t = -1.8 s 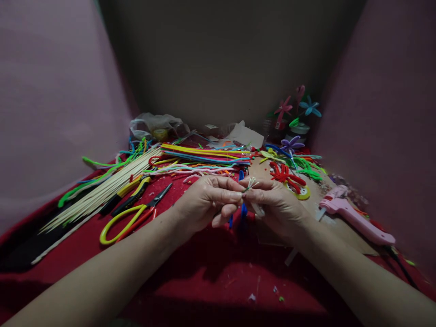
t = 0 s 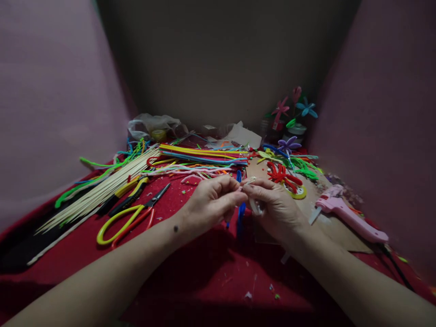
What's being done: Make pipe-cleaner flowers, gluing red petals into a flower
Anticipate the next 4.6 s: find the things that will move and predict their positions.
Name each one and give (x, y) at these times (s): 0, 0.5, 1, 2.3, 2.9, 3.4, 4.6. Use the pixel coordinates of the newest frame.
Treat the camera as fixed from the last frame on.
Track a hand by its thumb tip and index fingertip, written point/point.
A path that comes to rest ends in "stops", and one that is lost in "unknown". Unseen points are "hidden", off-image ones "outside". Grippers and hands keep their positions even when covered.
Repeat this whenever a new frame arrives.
left hand: (247, 195)/(239, 201) (239, 193)/(240, 201) (243, 190)/(237, 206) stops

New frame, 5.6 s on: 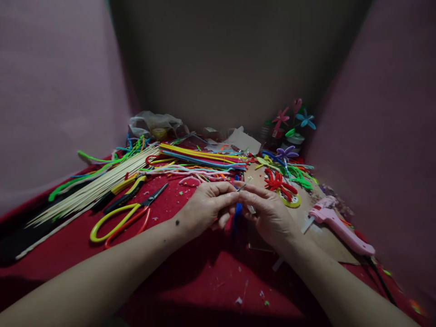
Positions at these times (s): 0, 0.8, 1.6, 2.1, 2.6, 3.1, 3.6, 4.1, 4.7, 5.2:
white plastic thread spool: (250, 210) (250, 208) (250, 210) (248, 209) (265, 190) (250, 210) stops
thin bundle of white-tipped flower stamens: (242, 188) (245, 186) (244, 184) (245, 188) (256, 183) (240, 189) (242, 188) (240, 192) (241, 189) (241, 187)
left hand: (242, 193)/(236, 208) (237, 198)/(238, 204) (240, 192)/(236, 202) (243, 195)/(244, 206) (209, 160)/(212, 165) (234, 203)/(240, 202) (238, 198)/(234, 208) (238, 197)/(236, 204) (237, 202)/(240, 203) (238, 192)/(234, 201)
right hand: (241, 194)/(236, 185) (243, 190)/(243, 192) (241, 192)/(237, 190) (240, 195)/(233, 194) (267, 176)/(264, 174) (242, 194)/(236, 193) (238, 197)/(236, 195) (241, 196)/(235, 194) (241, 193)/(238, 195) (241, 193)/(235, 191)

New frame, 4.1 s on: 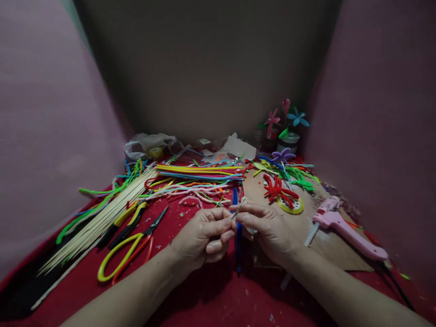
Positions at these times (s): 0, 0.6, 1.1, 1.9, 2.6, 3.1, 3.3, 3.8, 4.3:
white plastic thread spool: (249, 230) (249, 232) (250, 230) (249, 233) (253, 227) (251, 229) (255, 222) (252, 227) hidden
thin bundle of white-tipped flower stamens: (236, 213) (237, 209) (237, 208) (238, 207) (242, 208) (243, 211) (248, 202) (244, 204) (242, 205)
left hand: (234, 220)/(233, 228) (235, 225)/(238, 224) (234, 215)/(231, 225) (233, 217)/(233, 228) (237, 222)/(239, 225) (237, 223)/(241, 233) (239, 221)/(239, 220) (234, 221)/(237, 223) (236, 217)/(233, 228)
right hand: (237, 218)/(232, 215) (237, 214)/(235, 215) (236, 216)/(232, 212) (237, 219)/(233, 214) (241, 215)/(239, 213) (241, 220)/(236, 217) (244, 210)/(243, 208) (241, 210)/(238, 209) (240, 217)/(236, 208)

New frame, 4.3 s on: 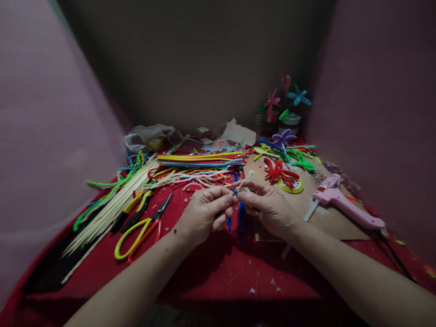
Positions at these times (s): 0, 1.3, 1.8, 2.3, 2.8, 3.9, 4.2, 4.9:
thin bundle of white-tipped flower stamens: (241, 184) (245, 187) (248, 190) (248, 185) (249, 186) (247, 182) (247, 186) (242, 179)
left hand: (236, 196)/(234, 206) (239, 200)/(236, 207) (239, 205)/(239, 210) (236, 203)/(240, 203) (238, 203)/(238, 207) (236, 198)/(236, 207) (234, 199)/(237, 207) (229, 192)/(235, 198)
right hand: (239, 196)/(235, 188) (241, 198)/(239, 195) (244, 202)/(245, 200) (242, 193)/(241, 191) (245, 195)/(242, 190) (242, 191)/(237, 190) (242, 193)/(234, 191) (244, 190)/(239, 193)

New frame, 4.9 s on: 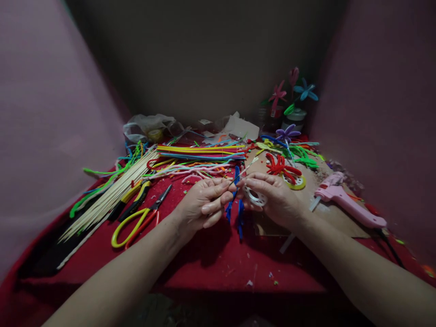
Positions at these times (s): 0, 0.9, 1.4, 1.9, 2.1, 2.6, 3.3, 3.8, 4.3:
scissors with yellow and red handles: (145, 217) (145, 217) (147, 217) (180, 225) (191, 228) (231, 215) (235, 207) (192, 197) (179, 196)
white plastic thread spool: (255, 197) (263, 194) (269, 188) (277, 187) (277, 188) (276, 188) (276, 188) (277, 188) (272, 194)
thin bundle of white-tipped flower stamens: (244, 172) (245, 175) (251, 172) (258, 176) (259, 176) (261, 169) (258, 171) (258, 166) (254, 169)
left hand: (230, 184)/(236, 191) (226, 180)/(229, 182) (157, 215)/(152, 217) unknown
right hand: (246, 183)/(241, 185) (252, 178)/(248, 186) (260, 175)/(256, 181) (271, 174)/(265, 181) (271, 174)/(265, 180) (269, 176)/(263, 182) (269, 178)/(264, 182) (270, 178)/(265, 181) (266, 183)/(257, 188)

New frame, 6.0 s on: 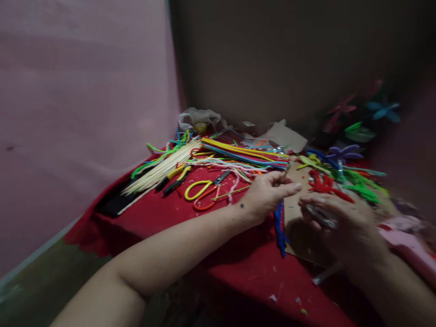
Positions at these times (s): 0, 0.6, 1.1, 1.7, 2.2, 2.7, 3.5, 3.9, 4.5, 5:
white plastic thread spool: hidden (313, 216) (320, 211) (319, 217) (318, 218) (312, 215) (310, 212) (314, 214) (312, 204) (314, 207)
thin bundle of white-tipped flower stamens: (287, 170) (295, 173) (295, 171) (296, 169) (298, 169) (294, 174) (290, 173) (290, 170) (290, 168) (296, 176)
left hand: (306, 186)/(295, 188) (310, 196)/(301, 199) (307, 189)/(297, 192) (308, 192)/(301, 196) (311, 197)/(301, 199) (308, 195)/(296, 200) (305, 192)/(291, 195) (305, 190)/(293, 193) (304, 187)/(293, 192) (304, 201)/(291, 202)

